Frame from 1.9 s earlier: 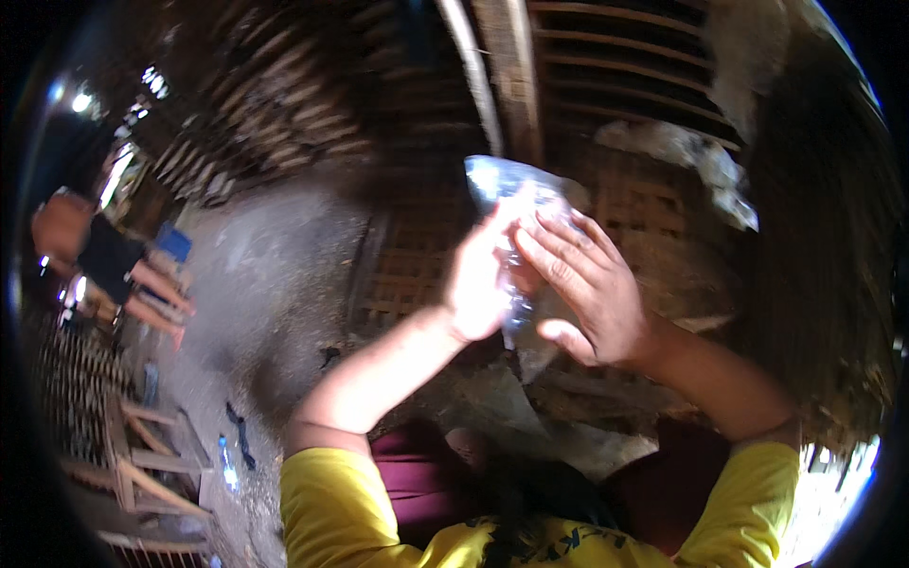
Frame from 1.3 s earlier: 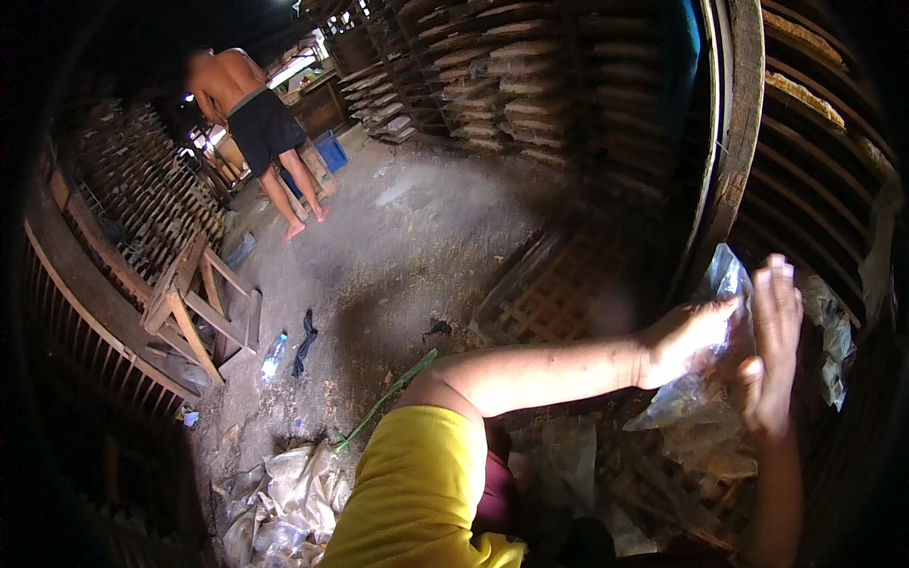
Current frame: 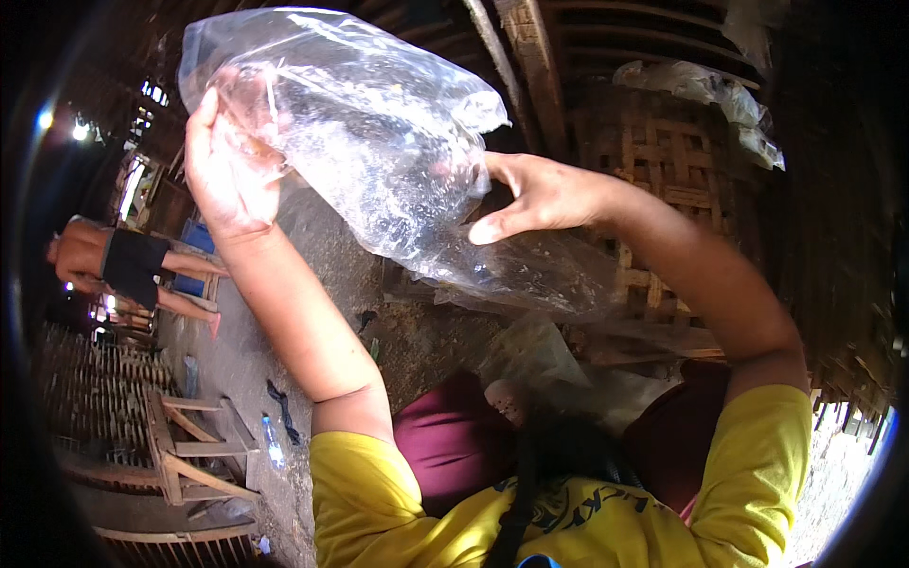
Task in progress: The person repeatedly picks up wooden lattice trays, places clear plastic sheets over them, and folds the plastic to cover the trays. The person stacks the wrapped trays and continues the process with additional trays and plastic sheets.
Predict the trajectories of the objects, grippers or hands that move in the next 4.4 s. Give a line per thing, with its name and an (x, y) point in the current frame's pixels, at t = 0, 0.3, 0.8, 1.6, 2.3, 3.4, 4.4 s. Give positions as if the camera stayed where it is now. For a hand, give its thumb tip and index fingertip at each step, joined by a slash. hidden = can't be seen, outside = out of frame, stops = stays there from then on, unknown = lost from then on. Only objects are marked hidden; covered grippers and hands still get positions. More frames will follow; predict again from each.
clear plastic sheet: (376, 163) (357, 155) (350, 198) (578, 179) (587, 195) (555, 93) (593, 173)
left hand: (194, 113)/(219, 84) (160, 171)/(175, 148) (172, 198)/(182, 172) (544, 188)/(542, 174) (581, 193)/(568, 120) (477, 100)/(485, 92) (456, 251)/(465, 224)
right hand: (485, 224)/(456, 160) (444, 120)/(453, 119) (549, 251)/(543, 233) (564, 144)/(507, 70) (640, 174)/(608, 145) (717, 146)/(651, 64) (669, 74)/(658, 78)

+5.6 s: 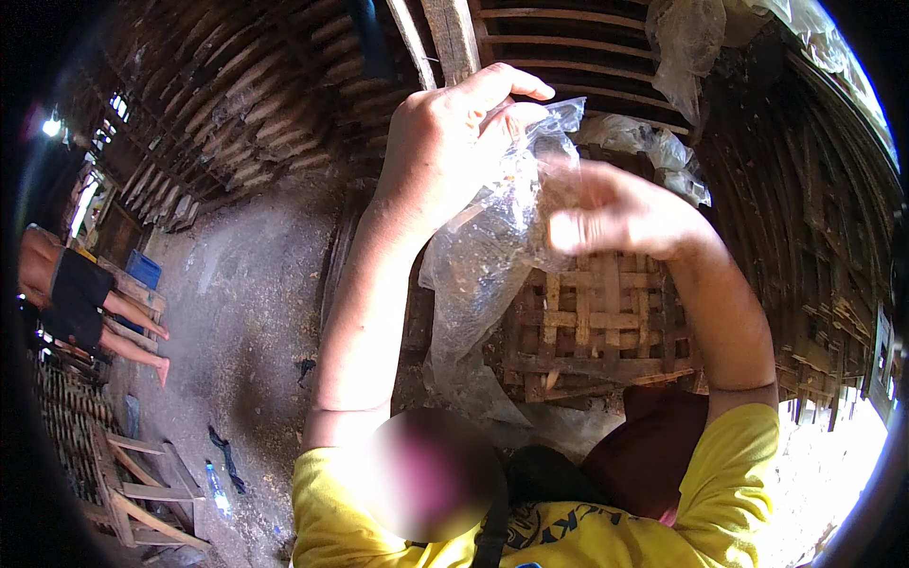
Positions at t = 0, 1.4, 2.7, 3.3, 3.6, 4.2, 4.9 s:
clear plastic sheet: (494, 234) (388, 214) (281, 303) (372, 272) (378, 274) (378, 280) (387, 264)
left hand: (531, 117)/(541, 99) (211, 63)/(202, 53) (196, 419)/(194, 411) (421, 338)/(415, 330) (446, 338)/(441, 330) (427, 361)/(424, 348) (432, 391)/(433, 384)
right hand: (551, 226)/(528, 183) (544, 299)/(549, 294) (317, 146)/(318, 151) (428, 164)/(430, 161) (425, 213)/(436, 202) (449, 230)/(453, 222) (598, 338)/(594, 316)

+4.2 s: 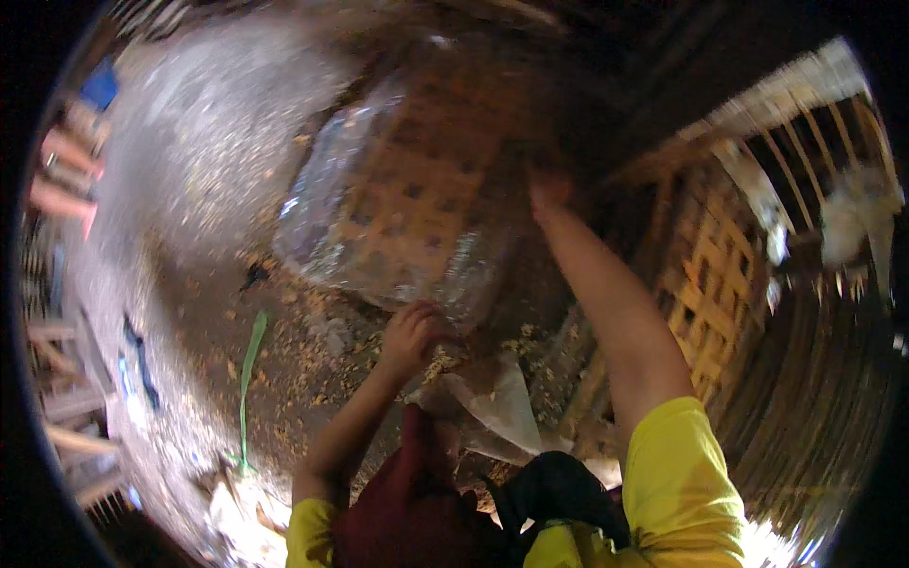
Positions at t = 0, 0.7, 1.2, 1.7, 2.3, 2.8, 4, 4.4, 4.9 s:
clear plastic sheet: (405, 192) (437, 182) (437, 182) hidden hidden hidden hidden hidden hidden
wooden lattice tray: (703, 284) (703, 284) (754, 376) (802, 391) (806, 334) hidden (413, 185) (416, 181) (438, 209)
left hand: (437, 332)/(440, 318) (441, 387)/(446, 379) (644, 378)/(633, 344) (767, 446)/(777, 423) outside/(690, 567) outside/(137, 513) (305, 234)/(307, 230) (305, 231)/(296, 231) (305, 324)/(304, 323)
right hand: (528, 160)/(533, 150) (665, 420)/(671, 393) (700, 460)/(717, 422) (791, 400)/(816, 371) (736, 363)/(741, 333) (654, 473)/(700, 364) (504, 207)/(518, 207) (495, 213)/(501, 220) (580, 389)/(572, 383)

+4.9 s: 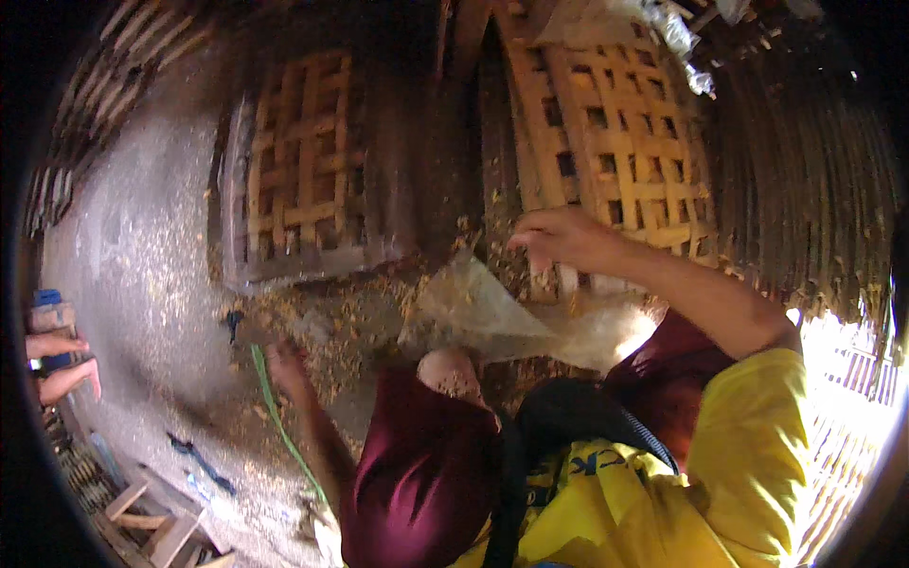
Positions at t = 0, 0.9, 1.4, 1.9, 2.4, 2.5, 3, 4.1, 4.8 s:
cloudy yellowish plastic sheet: (497, 315) (459, 318) (460, 288) (448, 213) (594, 217) (585, 227) (561, 152) (601, 114) (620, 159)
left hand: (285, 340)/(286, 341) (431, 331)/(408, 297) (406, 288)/(420, 257) (591, 47)/(542, 13) unknown
right hand: (516, 247)/(511, 247) (504, 369)/(501, 356) (558, 354)/(575, 335) (624, 226)/(632, 165) (836, 140)/(693, 12) (845, 165)/(686, 27) (781, 253)/(745, 173) (718, 209)/(710, 189) (697, 218)/(686, 185)

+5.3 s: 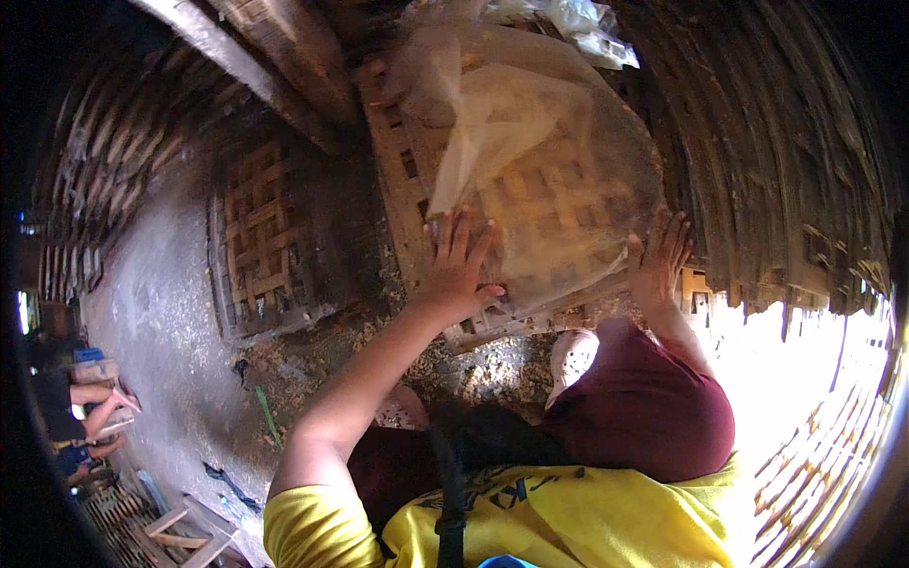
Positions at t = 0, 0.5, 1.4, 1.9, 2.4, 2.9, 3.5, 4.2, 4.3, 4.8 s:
cloudy yellowish plastic sheet: (540, 177) (529, 170) (511, 185) (506, 187) (494, 191) (453, 237) (469, 245) (495, 216) (495, 214) (500, 220)
left hand: (499, 290)/(491, 223) (495, 290)/(488, 224) (475, 299)/(496, 268) (458, 293)/(487, 271) (437, 301)/(458, 290) (435, 385)/(459, 373) (449, 402)/(473, 386) (484, 338)/(488, 270) (486, 337)/(488, 268) (493, 335)/(480, 263)
right hand: (613, 248)/(639, 209) (601, 252)/(625, 213) (522, 340)/(506, 300) (590, 338)/(612, 303) (594, 282)/(615, 234) (560, 298)/(558, 245) (565, 248)/(562, 195) (546, 174)/(552, 131) (574, 153)/(589, 119) (601, 280)/(619, 234)

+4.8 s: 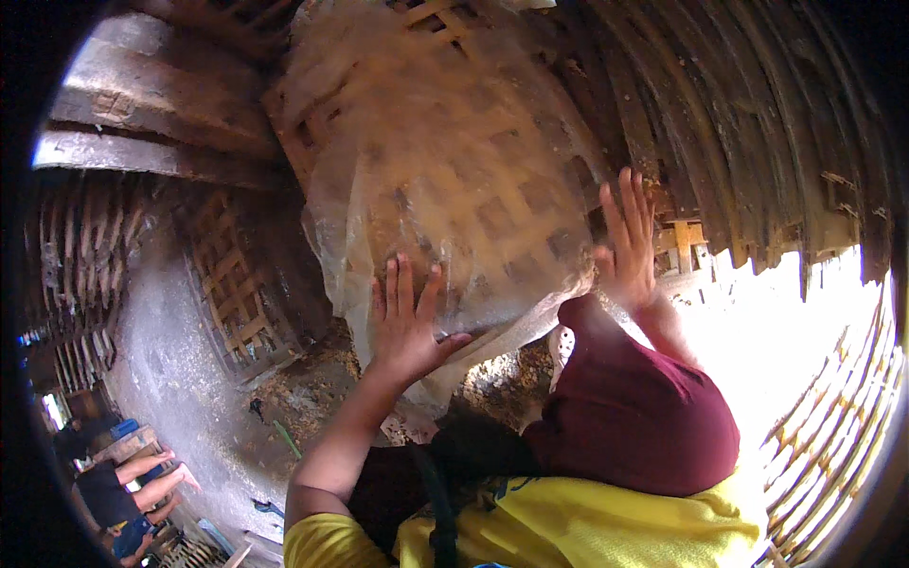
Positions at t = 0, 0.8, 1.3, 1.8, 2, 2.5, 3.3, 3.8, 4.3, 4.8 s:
cloudy yellowish plastic sheet: (447, 213) (442, 224) (437, 205) (385, 239) (301, 311) (239, 375) (158, 293) (158, 341) (206, 276) (228, 285)
left hand: (468, 339)/(435, 268) (452, 327)/(416, 266) (312, 197)/(313, 197) (253, 199)/(259, 201) (209, 299)/(213, 298) (144, 393)/(145, 394) (82, 327)/(73, 312) (132, 387)/(128, 374) (205, 342)/(207, 340) (219, 342)/(218, 340)
right hand: (574, 259)/(584, 202) (584, 302)/(597, 265) (587, 247)/(580, 220) (586, 227)/(575, 201) (497, 215)/(483, 116) (261, 263)/(275, 203) (78, 189)/(80, 176) (220, 319)/(200, 323) (278, 311)/(267, 308) (298, 329)/(290, 323)

